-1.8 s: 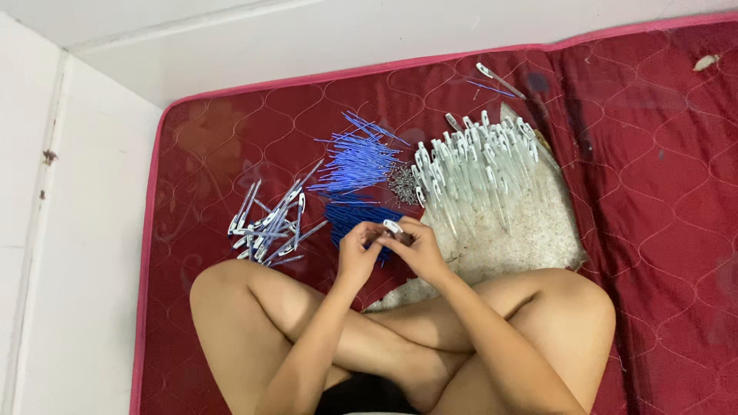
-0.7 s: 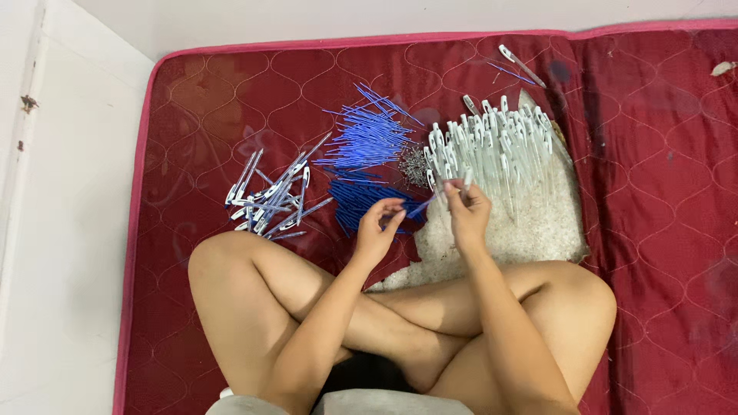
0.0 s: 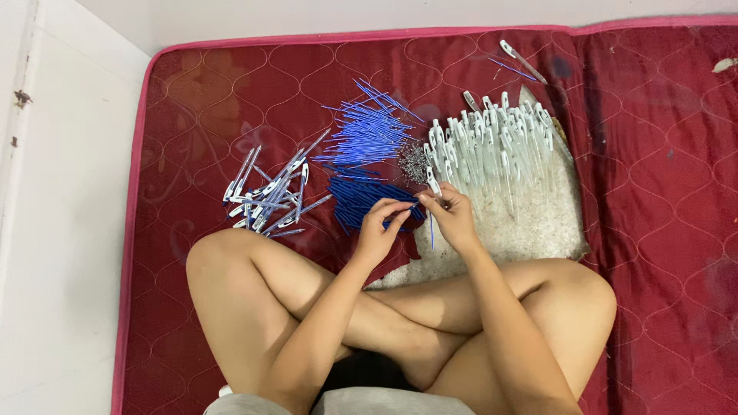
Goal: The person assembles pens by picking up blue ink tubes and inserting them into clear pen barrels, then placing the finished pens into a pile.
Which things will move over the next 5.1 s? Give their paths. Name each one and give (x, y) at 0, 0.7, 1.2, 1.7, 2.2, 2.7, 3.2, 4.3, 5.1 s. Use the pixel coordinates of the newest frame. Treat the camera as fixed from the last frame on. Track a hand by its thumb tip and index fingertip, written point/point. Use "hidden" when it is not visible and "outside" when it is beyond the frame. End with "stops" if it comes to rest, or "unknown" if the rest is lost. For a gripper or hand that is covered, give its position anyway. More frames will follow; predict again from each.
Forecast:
clear pen barrel with white clip: (436, 188) (425, 195) (419, 200) (420, 199) (423, 195) (425, 193) (432, 190) (487, 175) (486, 174)
blue ink tube: (431, 226) (413, 233) (413, 243) (409, 237) (412, 235) (414, 234) (425, 228) (439, 199) (438, 200)
dark blue pen plunger: (390, 218) (389, 216) (376, 209) (380, 212) (379, 211) (381, 211) (391, 207) (406, 223) (407, 223)
left hand: (408, 210)/(412, 203) (413, 210)/(410, 210) (396, 199)/(401, 200) (404, 200)/(409, 200) (401, 198)/(406, 201) (403, 201)/(406, 203) (402, 203)/(411, 206) (421, 222)/(425, 210) (420, 224)/(423, 213)
right hand: (419, 196)/(419, 195) (408, 203)/(407, 202) (396, 222)/(398, 214) (392, 218)/(398, 209) (395, 216)/(402, 207) (398, 214)/(405, 205) (405, 204)/(405, 195) (462, 170)/(461, 169) (459, 171)/(459, 168)

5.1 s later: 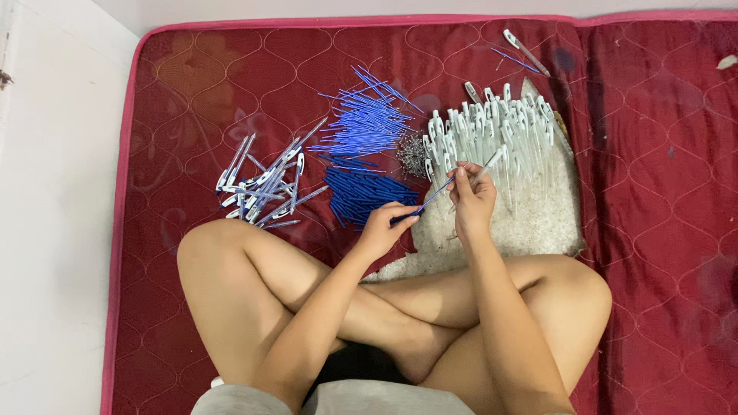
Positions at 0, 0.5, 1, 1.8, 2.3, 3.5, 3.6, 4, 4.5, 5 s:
clear pen barrel with white clip: (487, 168) (480, 171) (478, 170) (443, 183) (451, 204) (428, 228) (428, 233) (426, 232) (417, 243) (418, 245)
blue ink tube: (437, 194) (429, 191) (428, 190) (406, 194) (411, 204) hidden hidden hidden hidden hidden
left hand: (419, 218)/(422, 206) (414, 212)/(413, 201) (412, 207)/(412, 199) (399, 196)/(400, 200) (407, 203)/(403, 202) (403, 226)/(415, 216) (404, 230)/(417, 212) (413, 225)/(414, 225) (395, 245)/(391, 244) (400, 248)/(394, 252)
right hand: (459, 165)/(460, 161) (454, 168)/(454, 165) (452, 168)/(452, 166) (426, 189)/(426, 179) (441, 207)/(435, 205) (423, 231)/(424, 220) (426, 238)/(425, 229) (424, 237)/(423, 228) (413, 248)/(414, 235) (413, 248)/(411, 238)

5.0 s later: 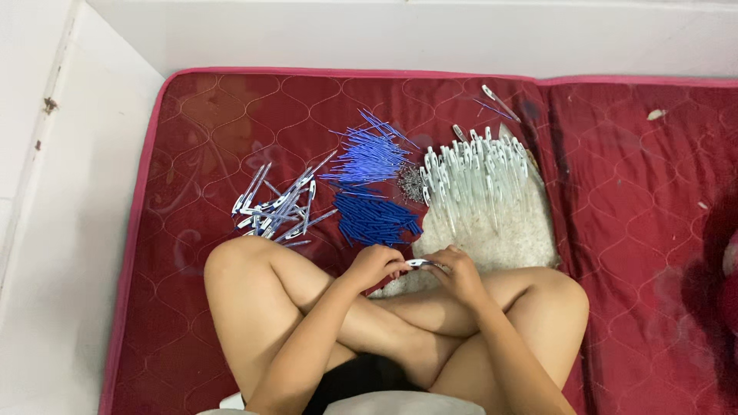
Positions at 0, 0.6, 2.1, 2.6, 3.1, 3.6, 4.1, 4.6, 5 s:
clear pen barrel with white clip: (426, 264) (423, 264) (333, 177) stops
clear pen barrel with white clip: hidden hidden (485, 181) (461, 183) stops
left hand: (410, 267)/(403, 271) (410, 254)/(399, 274) (409, 181)/(409, 177) (417, 172)/(414, 171) (413, 172)/(411, 171) (408, 167)/(401, 176) (407, 170)/(410, 175) (427, 171)/(432, 170) (430, 177)/(432, 174)
right hand: (422, 267)/(420, 258) (422, 268)/(423, 259) (485, 192)/(481, 207) (496, 183)/(488, 206) (490, 184)/(485, 208) stops

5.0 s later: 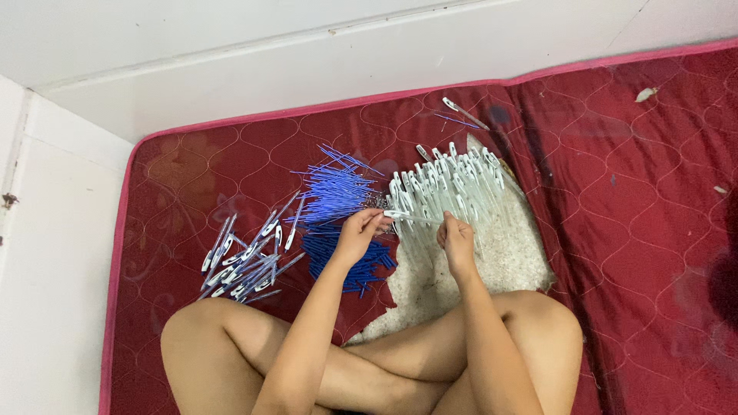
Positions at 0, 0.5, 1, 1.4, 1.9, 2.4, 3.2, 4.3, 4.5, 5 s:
clear pen barrel with white clip: (413, 218) (397, 229) (369, 252) (388, 249) (400, 232) (401, 232) (398, 272) (418, 270) (426, 266) (417, 269)
left hand: (383, 215)/(387, 210) (365, 220)/(375, 224) (355, 240)/(362, 231) (347, 229)/(352, 221) (327, 223)/(325, 218) (320, 212)/(322, 209) (382, 286)/(381, 277) (383, 295)/(383, 284) (383, 296)/(385, 286) (380, 292)/(384, 284)
right hand: (447, 210)/(445, 236) (425, 218)/(430, 245) (379, 268)/(373, 260) (389, 256)/(385, 244) (402, 241)/(401, 230) (403, 237)/(401, 228) (379, 273)/(381, 274) (403, 265)/(399, 270) (411, 262)/(406, 266) (400, 266)/(398, 270)

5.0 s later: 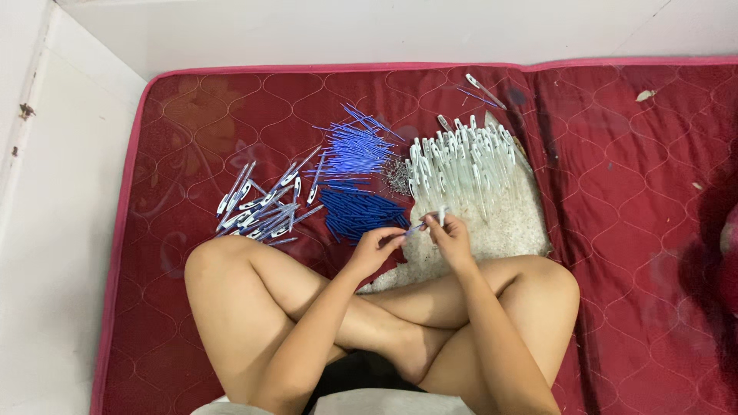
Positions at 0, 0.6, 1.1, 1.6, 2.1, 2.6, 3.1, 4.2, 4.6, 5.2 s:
clear pen barrel with white clip: (442, 218) (430, 222) (428, 229) (417, 235) (419, 237) (417, 238) (418, 240) (226, 206) hidden hidden
blue ink tube: (414, 229) (397, 219) (401, 229) hidden hidden hidden hidden hidden hidden hidden
left hand: (404, 237)/(407, 231) (390, 220)/(382, 222) (393, 228)/(391, 227) (396, 237)/(390, 233) (401, 242)/(400, 240) (401, 240)/(398, 248) (400, 236)/(393, 255) (258, 214)/(254, 212) (353, 187)/(355, 183) (385, 191)/(384, 178)
right hand: (426, 214)/(423, 218) (427, 220)/(421, 217) (424, 230)/(419, 222) (411, 240)/(410, 231) (413, 242)/(412, 233) (411, 243)/(408, 234) (410, 245)/(407, 236) (442, 220)/(447, 212) (447, 212)/(451, 212) (442, 209)/(442, 211)

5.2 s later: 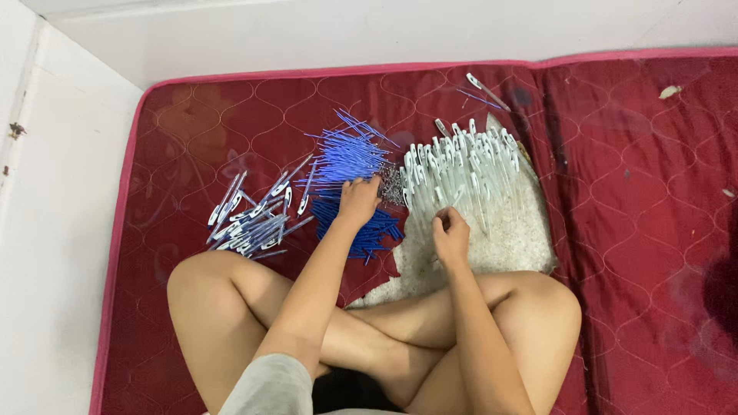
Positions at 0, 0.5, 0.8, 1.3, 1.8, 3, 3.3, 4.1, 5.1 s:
clear pen barrel with white clip: (454, 202) (411, 214) (410, 216) (407, 221) (409, 222) (413, 215) (413, 214) (414, 215) (431, 198)
blue ink tube: hidden hidden hidden hidden hidden (350, 172) (353, 183) (402, 226) (404, 215)
left hand: (378, 199)/(377, 186) (390, 203)/(394, 199) (391, 210)/(399, 207) (388, 219)/(394, 215) (392, 215)/(393, 208) (354, 175)/(352, 170) (355, 195)/(348, 186) (400, 238)/(397, 226) (396, 232)/(390, 222)
right hand: (436, 220)/(437, 221) (411, 217)/(412, 226) (409, 217)/(409, 224) (406, 222)/(408, 231) (403, 225)/(401, 223) (410, 215)/(407, 217) (408, 215)/(406, 217) (395, 230)/(398, 219) (416, 208)/(418, 210)

